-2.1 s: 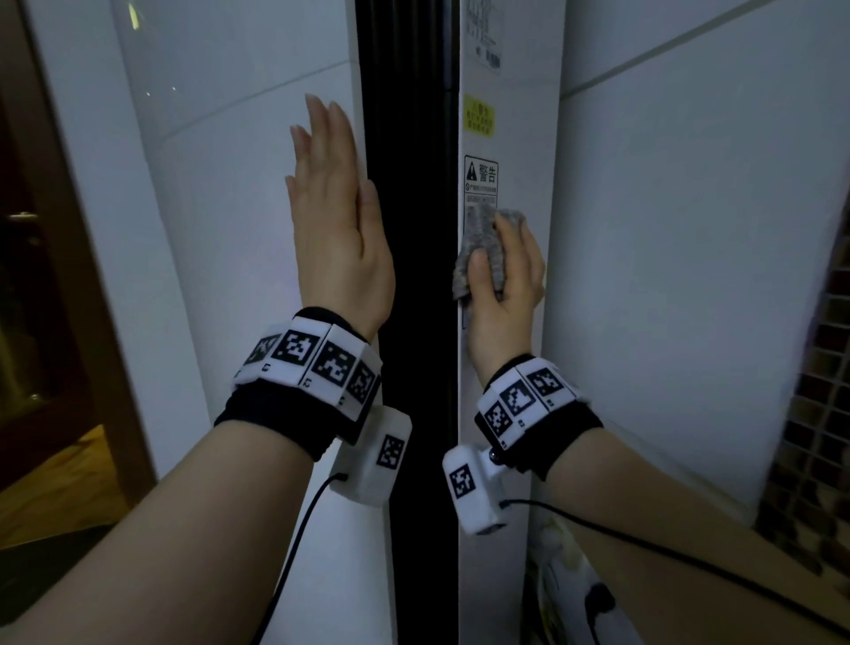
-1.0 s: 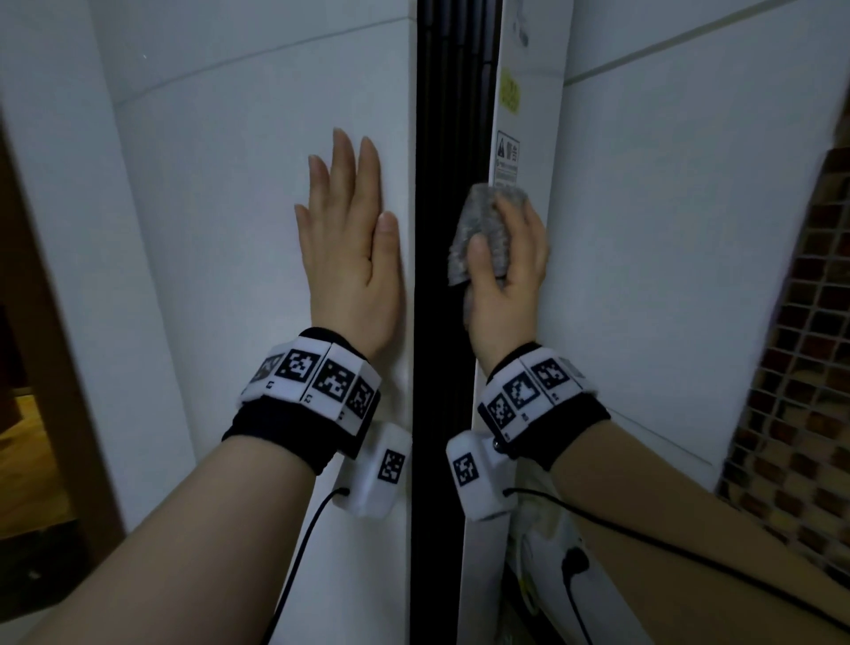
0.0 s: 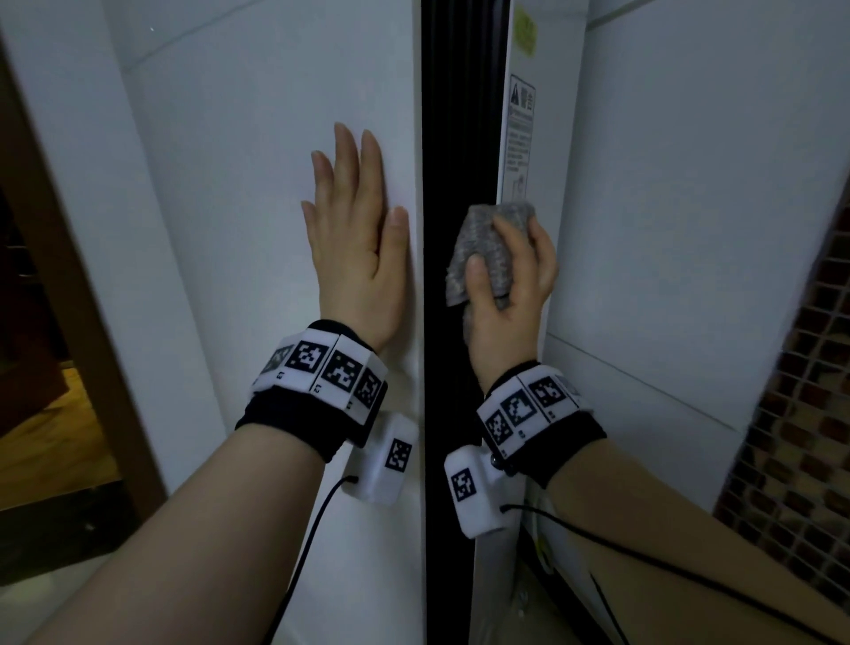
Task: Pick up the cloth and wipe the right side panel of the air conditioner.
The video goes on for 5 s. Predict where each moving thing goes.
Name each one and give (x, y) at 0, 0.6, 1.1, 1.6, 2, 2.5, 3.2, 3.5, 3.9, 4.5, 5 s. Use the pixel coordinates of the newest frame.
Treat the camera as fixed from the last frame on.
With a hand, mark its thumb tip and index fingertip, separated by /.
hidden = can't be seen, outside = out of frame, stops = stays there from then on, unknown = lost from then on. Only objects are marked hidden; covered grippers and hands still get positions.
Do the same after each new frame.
gray cleaning cloth: (485, 247) (482, 271) (508, 267) (523, 267) (529, 257) (529, 259) (537, 257) (540, 254) (548, 264) (539, 286) (545, 294)
left hand: (391, 202)/(356, 137) (393, 224)/(357, 164) (427, 225)/(359, 161) (416, 215)/(356, 156) (410, 217)/(366, 149) (465, 212)/(436, 132) (506, 213)/(488, 141) stops
right hand: (470, 260)/(491, 223) (474, 280)/(493, 247) (505, 275)/(522, 244) (520, 271)/(530, 241) (523, 266)/(541, 237) (531, 269)/(539, 236) (540, 261)/(550, 230) (537, 262)/(551, 231) (553, 268)/(562, 253) (542, 294)/(550, 274) (542, 298)/(552, 280)

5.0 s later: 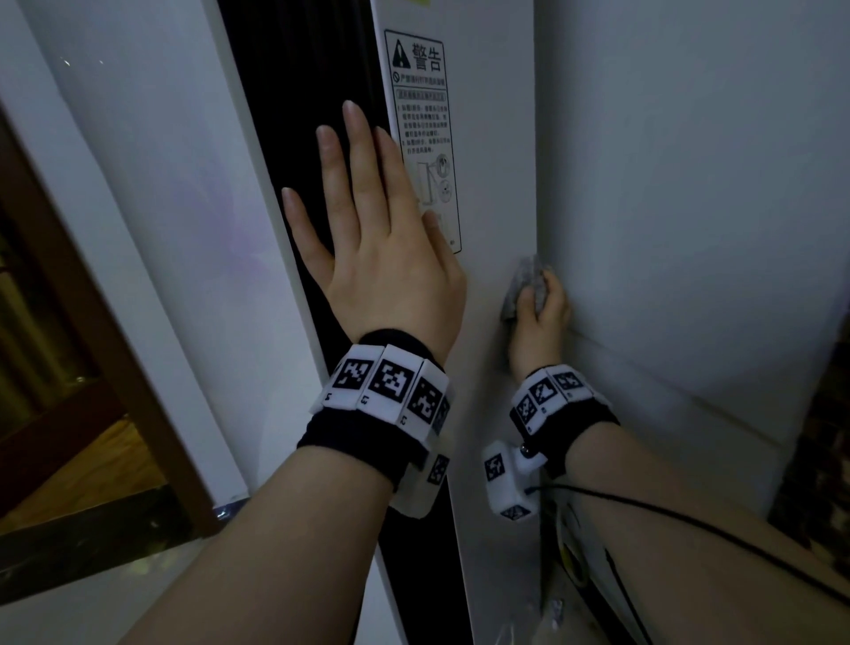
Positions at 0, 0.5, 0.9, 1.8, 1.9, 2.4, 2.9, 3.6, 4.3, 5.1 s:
gray cleaning cloth: (526, 286) (499, 305) (485, 326) (458, 328) (449, 337) (426, 355) (386, 372) (408, 405) (454, 403) (478, 390)
left hand: (415, 209)/(368, 122) (420, 210)/(366, 123) (405, 234)/(366, 146) (328, 318)/(260, 257) (319, 321)/(259, 261) (304, 350)/(263, 288) (295, 368)/(257, 313) (307, 396)/(270, 337) (329, 404)/(275, 350) (336, 405)/(280, 361)
right hand: (520, 292)/(534, 269) (494, 310)/(504, 280) (483, 333)/(494, 300) (446, 345)/(458, 309) (440, 349)/(454, 313) (404, 370)/(416, 329) (368, 390)/(370, 352) (398, 414)/(407, 381) (443, 410)/(453, 379) (473, 400)/(489, 376)

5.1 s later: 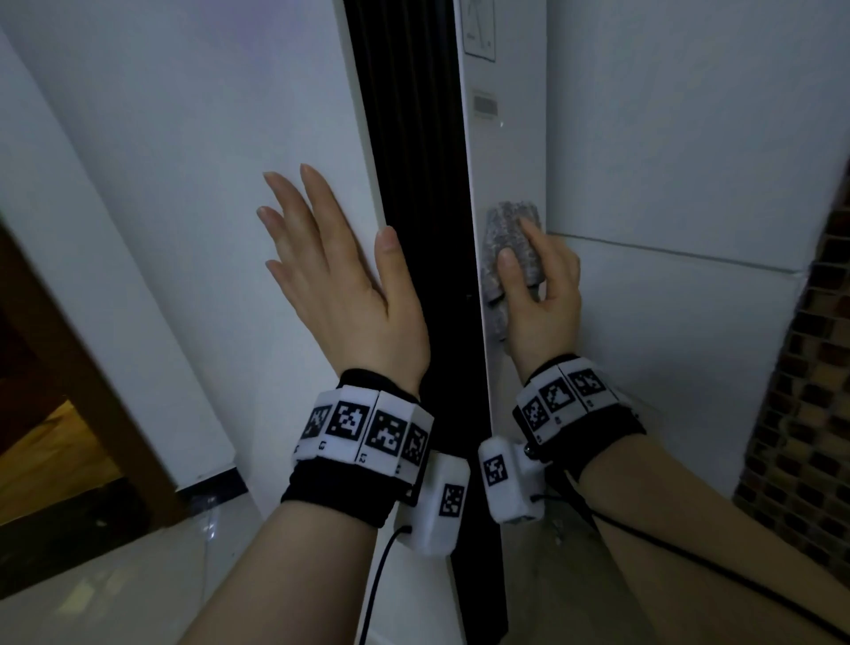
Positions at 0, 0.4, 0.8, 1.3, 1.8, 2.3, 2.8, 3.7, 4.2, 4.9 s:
gray cleaning cloth: (510, 243) (519, 241) (519, 242) (530, 232) (527, 238) (543, 231) (540, 252) (516, 292) (516, 304) (501, 325)
left hand: (373, 229)/(299, 179) (381, 259)/(316, 206) (419, 252)/(352, 189) (463, 217)/(410, 149) (460, 218)/(404, 157) (463, 219)/(407, 155) (465, 220)/(409, 156) (428, 255)/(395, 176) (394, 293)/(333, 241) (380, 325)/(325, 283)
right hand: (504, 256)/(522, 225) (513, 252)/(524, 219) (514, 258)/(524, 224) (525, 245)/(534, 212) (522, 254)/(532, 221) (536, 239)/(545, 213) (537, 259)/(548, 236) (515, 302)/(525, 267) (508, 316)/(522, 281) (500, 336)/(512, 301)

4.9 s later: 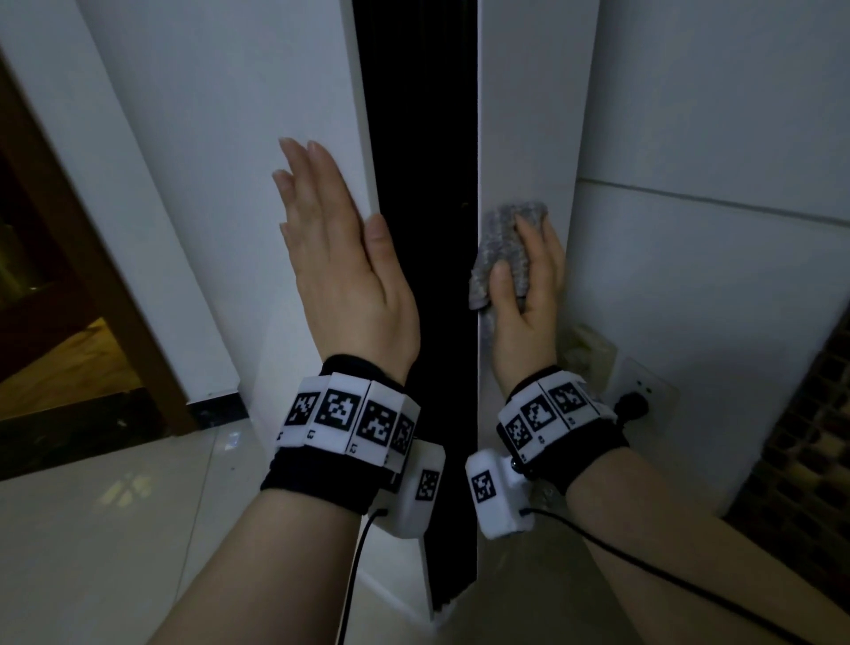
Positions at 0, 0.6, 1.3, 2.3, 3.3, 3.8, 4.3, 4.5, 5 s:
gray cleaning cloth: (505, 250) (487, 271) (469, 289) (511, 308) (529, 293) (544, 284) (548, 287) (550, 292) (546, 311)
left hand: (356, 214)/(300, 157) (351, 283)/(309, 230) (352, 300)/(310, 248) (373, 302)/(312, 256) (382, 302)/(347, 249) (414, 292)/(386, 231) (428, 288)/(408, 230) (429, 287)/(408, 229) (422, 292)/(406, 234)
right hand: (502, 262)/(520, 222) (488, 283)/(509, 243) (452, 302)/(474, 263) (507, 321)/(524, 286) (525, 303)/(543, 280) (541, 300)/(557, 270) (544, 301)/(561, 271) (544, 303)/(564, 272) (544, 316)/(555, 294)

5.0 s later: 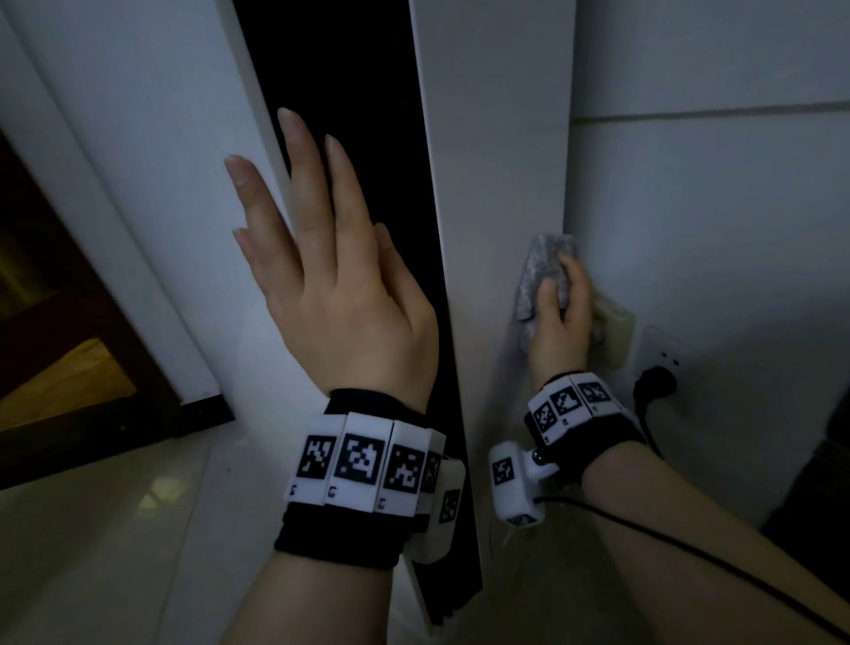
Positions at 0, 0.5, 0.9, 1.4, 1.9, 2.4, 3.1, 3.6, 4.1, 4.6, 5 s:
gray cleaning cloth: (543, 273) (550, 272) (542, 294) (503, 308) (478, 324) (487, 322) (448, 356) (452, 394) (511, 367) (521, 332) (547, 314)
left hand: (361, 237)/(327, 154) (353, 243)/(318, 156) (344, 253)/(291, 163) (326, 259)/(255, 176) (311, 272)/(258, 205) (307, 288)/(261, 221) (298, 311)/(257, 246) (313, 318)/(260, 257) (322, 317)/(251, 256) stops
right hand: (542, 279)/(553, 251) (554, 277)/(566, 252) (543, 297)/(553, 273) (506, 309)/(518, 275) (473, 333)/(488, 295) (486, 327)/(502, 294) (436, 360)/(463, 322) (447, 404)/(470, 369) (512, 372)/(524, 346) (524, 335)/(536, 309) (550, 315)/(562, 299)

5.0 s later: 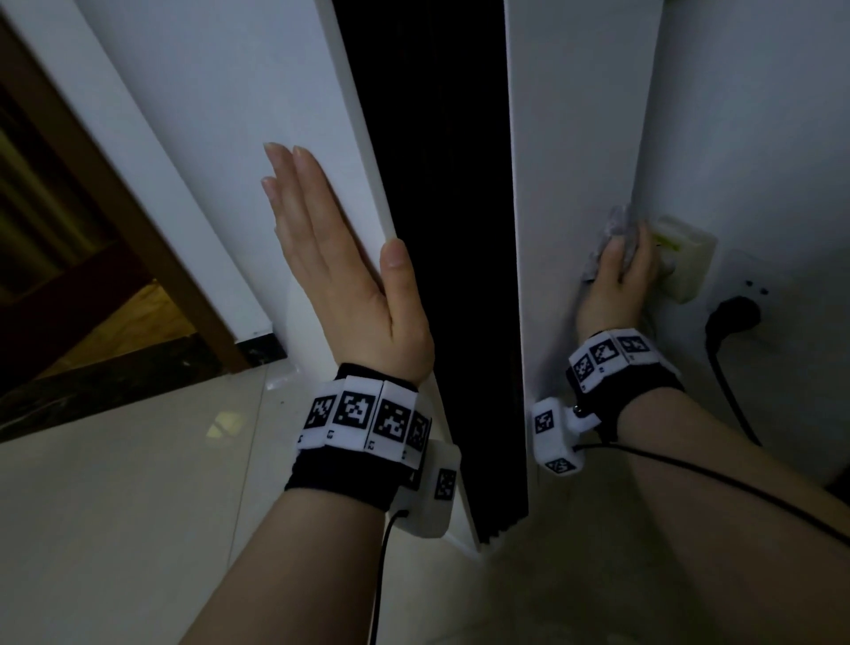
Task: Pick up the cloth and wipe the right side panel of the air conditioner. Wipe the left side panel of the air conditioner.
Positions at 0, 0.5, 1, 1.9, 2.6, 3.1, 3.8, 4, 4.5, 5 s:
gray cleaning cloth: (614, 239) (602, 282) (606, 299) (528, 403) (497, 419) (382, 449) (333, 407) (321, 397) (285, 369) (273, 349)
left hand: (383, 217)/(301, 168) (378, 225)/(296, 170) (350, 237)/(298, 156) (346, 264)/(309, 201) (310, 278)/(284, 218) (296, 302)/(282, 242) (267, 297)/(231, 257) (262, 285)/(245, 251) (258, 278)/(270, 239) (261, 274)/(283, 240)
right hand: (619, 239)/(632, 223) (595, 284)/(606, 272) (596, 295)/(608, 289) (508, 396)/(540, 389) (495, 405)/(506, 403) (378, 434)/(401, 443) (324, 388)/(351, 394) (318, 383)/(336, 390) (294, 363)/(283, 365) (279, 340)/(274, 345)

